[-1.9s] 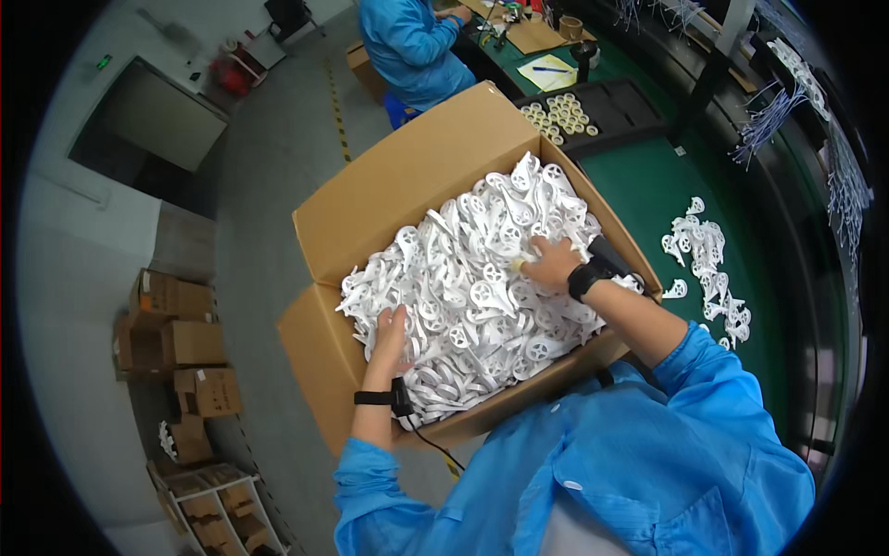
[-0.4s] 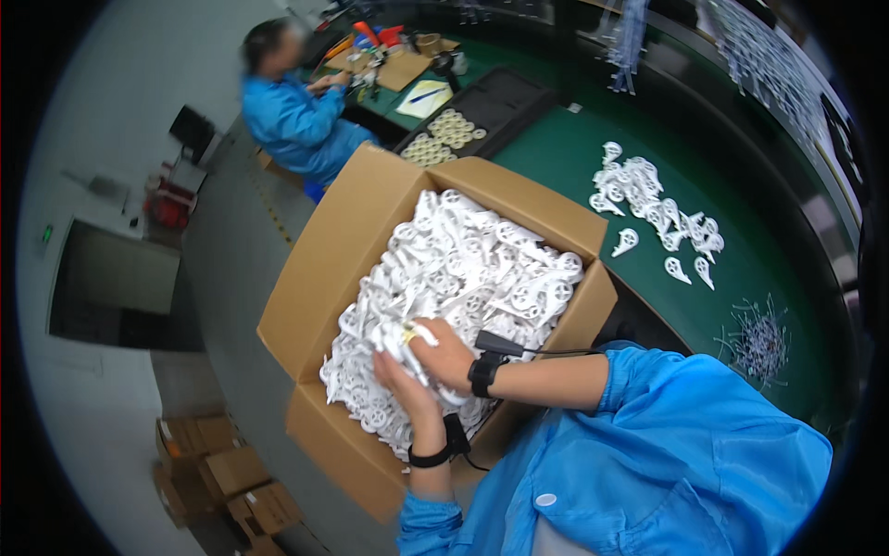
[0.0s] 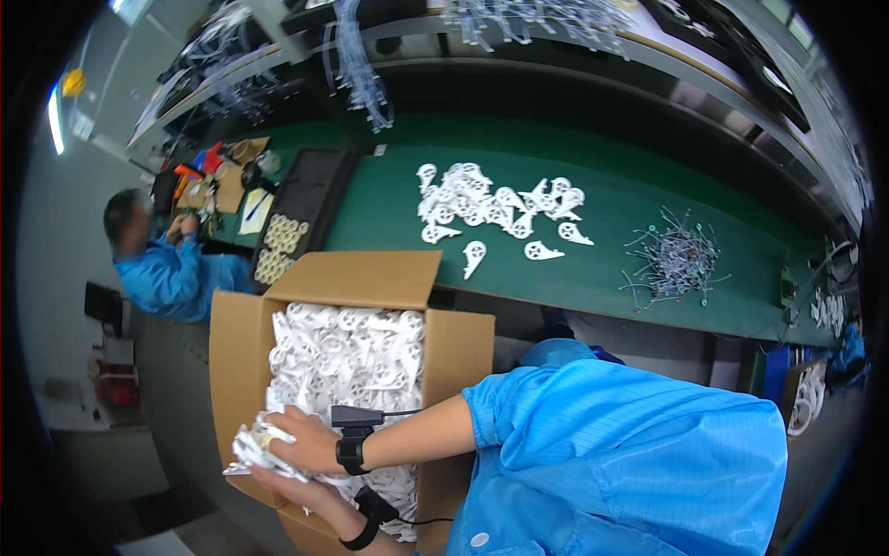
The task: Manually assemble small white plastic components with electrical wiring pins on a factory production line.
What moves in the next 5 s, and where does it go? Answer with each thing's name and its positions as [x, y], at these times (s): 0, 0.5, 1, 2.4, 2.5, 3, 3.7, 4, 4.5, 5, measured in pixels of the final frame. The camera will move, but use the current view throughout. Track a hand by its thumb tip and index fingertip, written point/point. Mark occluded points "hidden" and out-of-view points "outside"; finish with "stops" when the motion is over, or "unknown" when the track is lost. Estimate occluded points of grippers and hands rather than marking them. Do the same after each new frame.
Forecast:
first handful of white plastic parts: [267, 449] [528, 206] [577, 209] hidden hidden hidden hidden hidden hidden hidden
second handful of white plastic parts: hidden hidden hidden hidden hidden [311, 403] [296, 419] [290, 420] [275, 341] [513, 192]
left hand: [252, 469]/[253, 448] [523, 215]/[495, 198] [574, 225]/[560, 205] [313, 448]/[301, 454] [300, 436]/[301, 443] [305, 419]/[304, 431] [298, 433]/[296, 431] [292, 444]/[286, 444] [267, 377]/[249, 372] [503, 200]/[468, 201]
right hand: [275, 444]/[267, 420] [544, 227]/[542, 195] [581, 236]/[590, 217] [285, 354]/[275, 342] [286, 371]/[279, 344] [301, 397]/[295, 360] [299, 410]/[300, 375] [293, 413]/[285, 372] [303, 330]/[292, 266] [528, 182]/[527, 150]

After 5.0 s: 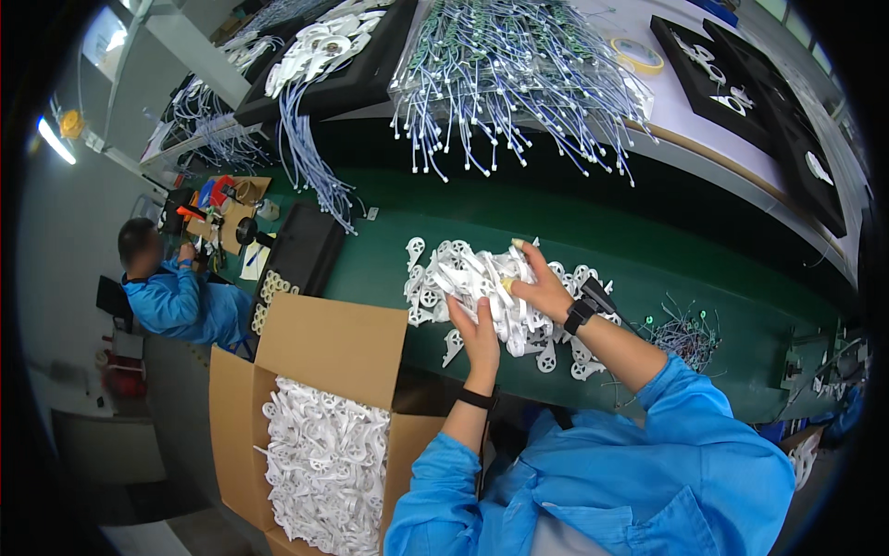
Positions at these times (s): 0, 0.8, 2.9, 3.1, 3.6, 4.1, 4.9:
left hand: [481, 301]/[447, 293] [470, 320]/[436, 314] [365, 528]/[360, 526] [356, 545]/[346, 541] [353, 533]/[359, 534] [361, 535]/[350, 529] [343, 542]/[336, 532]
right hand: [508, 286]/[514, 243] [542, 306]/[530, 268] [367, 516]/[338, 498] [350, 504]/[325, 484] [366, 532]/[349, 497] [379, 540]/[350, 510] [352, 536]/[331, 518]

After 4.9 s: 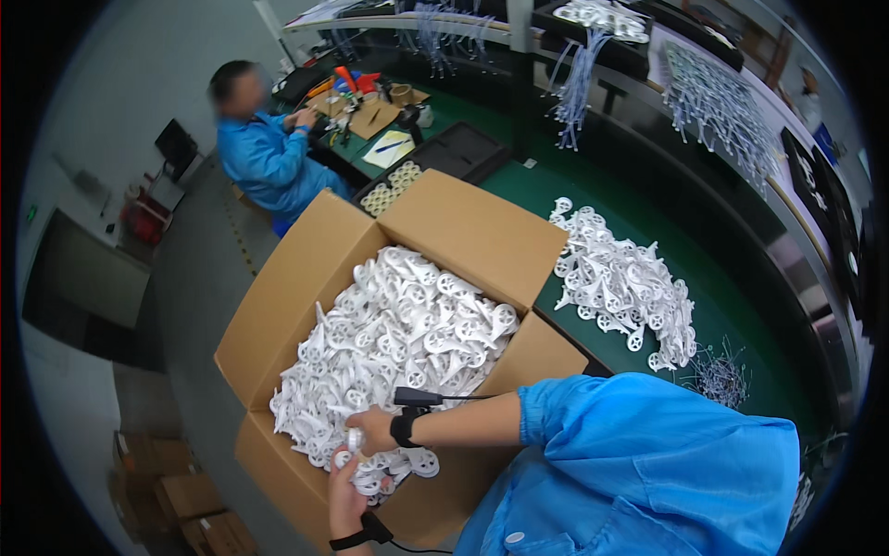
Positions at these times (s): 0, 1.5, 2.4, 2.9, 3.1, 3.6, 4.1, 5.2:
third handful of white plastic parts: [382, 463] [588, 236] hidden hidden hidden hidden hidden hidden
single white plastic part: hidden hidden [479, 477] [470, 467] [507, 422] [632, 348] [645, 348] [645, 348]
left hand: [355, 458]/[348, 445] [590, 236]/[566, 225] [479, 492]/[477, 501] [468, 469]/[454, 464] [498, 432]/[485, 421] [625, 367]/[616, 353] [617, 379]/[616, 372] [580, 437]/[574, 432]
right hand: [367, 455]/[348, 428] [604, 261]/[605, 237] [578, 372]/[569, 355] [591, 348]/[586, 334] [597, 343]/[592, 336] [641, 379]/[642, 372] [652, 423]/[653, 413] [712, 427]/[719, 421]

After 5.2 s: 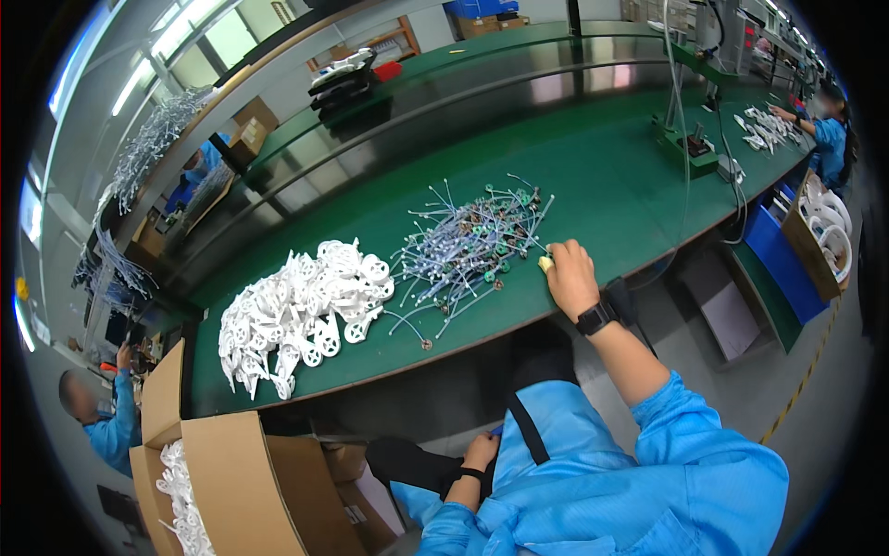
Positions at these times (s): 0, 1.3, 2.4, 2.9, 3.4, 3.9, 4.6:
white spoked plastic housing: hidden hidden [370, 257] [370, 257] [383, 238] [398, 266] [366, 279]
small round circuit board with wires: hidden hidden [407, 234] [413, 234] [446, 188] [470, 250] [429, 267]
left hand: [496, 435]/[492, 435] [449, 325]/[417, 297] [414, 304]/[412, 294] [355, 300]/[347, 283] [391, 263]/[382, 235] [382, 286]/[418, 272] [361, 302]/[390, 283]
right hand: [552, 265]/[551, 250] [484, 242]/[481, 210] [420, 211]/[423, 205] [419, 234]/[418, 229] [456, 205]/[452, 188] [478, 273]/[488, 253] [451, 289]/[445, 271]

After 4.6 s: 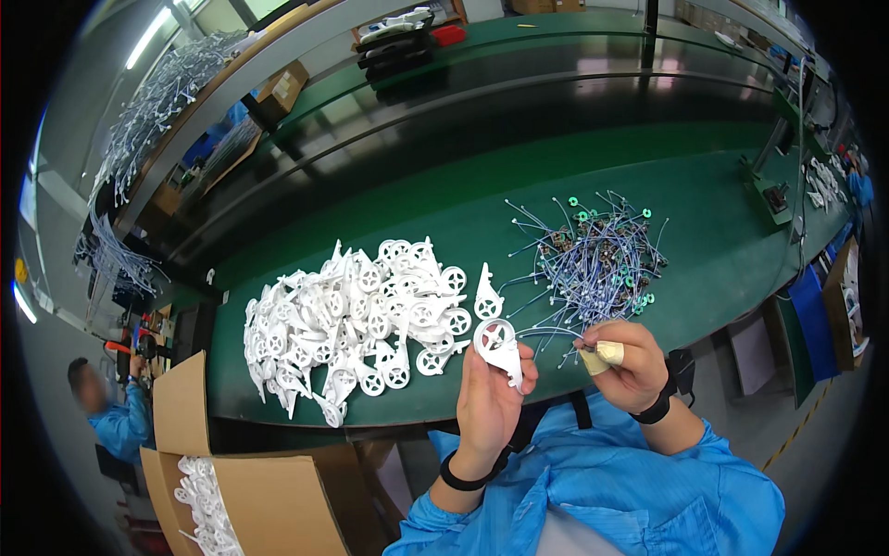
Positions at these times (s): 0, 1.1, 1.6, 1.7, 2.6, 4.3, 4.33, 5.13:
white spoked plastic housing: [497, 347] [543, 344] [540, 345] [541, 345] [506, 352] [558, 125] stops
small round circuit board with wires: [579, 342] [579, 343] [569, 346] [569, 345] [525, 340] hidden hidden hidden
left hand: [466, 354]/[500, 330] [551, 372]/[546, 329] [560, 368]/[549, 327] [558, 365]/[548, 323] [497, 356]/[536, 352] [463, 432]/[457, 425] [468, 440]/[466, 433] [480, 304]/[488, 288]
right hand: [585, 358]/[596, 348] [571, 360]/[586, 331] [574, 356]/[576, 337] [578, 355]/[577, 337] [560, 356]/[552, 328] [541, 379]/[528, 370] [541, 379]/[529, 371] [668, 282]/[663, 261]

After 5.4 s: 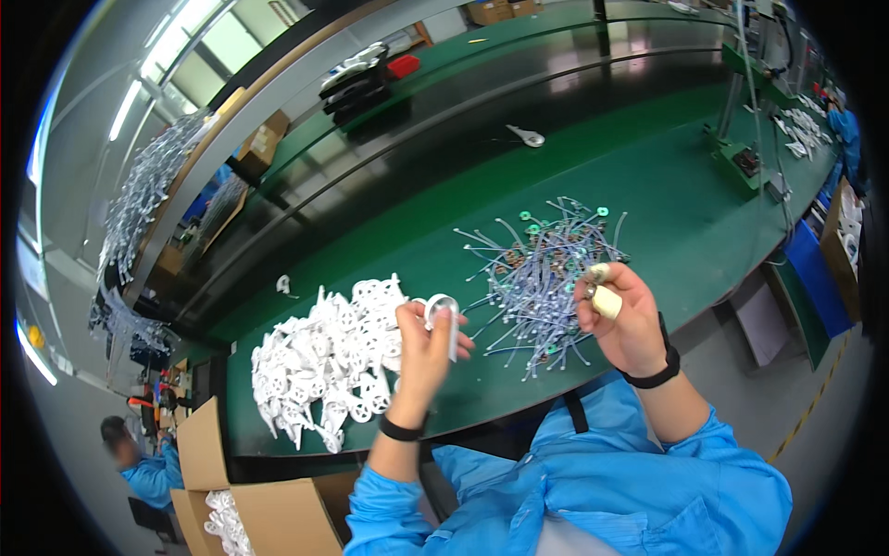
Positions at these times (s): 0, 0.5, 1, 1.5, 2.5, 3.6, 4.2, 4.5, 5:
white spoked plastic housing: [443, 317] [464, 371] [472, 372] [486, 370] [481, 366] [475, 377] [476, 379] [477, 366] [458, 193]
small round circuit board with wires: [590, 289] [532, 361] [517, 364] [501, 368] [479, 365] [473, 368] [472, 371] [479, 359] [462, 183]
left hand: [452, 319]/[440, 311] [430, 371]/[465, 354] [439, 375]/[472, 354] [478, 394]/[478, 357] [472, 382]/[484, 354] [456, 380]/[493, 372] [456, 385]/[495, 381] [468, 374]/[498, 373] [381, 370]/[374, 362]
right hand: [599, 295]/[592, 276] [535, 377]/[541, 352] [523, 381]/[524, 354] [502, 381]/[498, 361] [493, 377]/[487, 360] [502, 378]/[488, 364] [495, 381]/[481, 368] [499, 370]/[486, 359] [483, 205]/[488, 182]

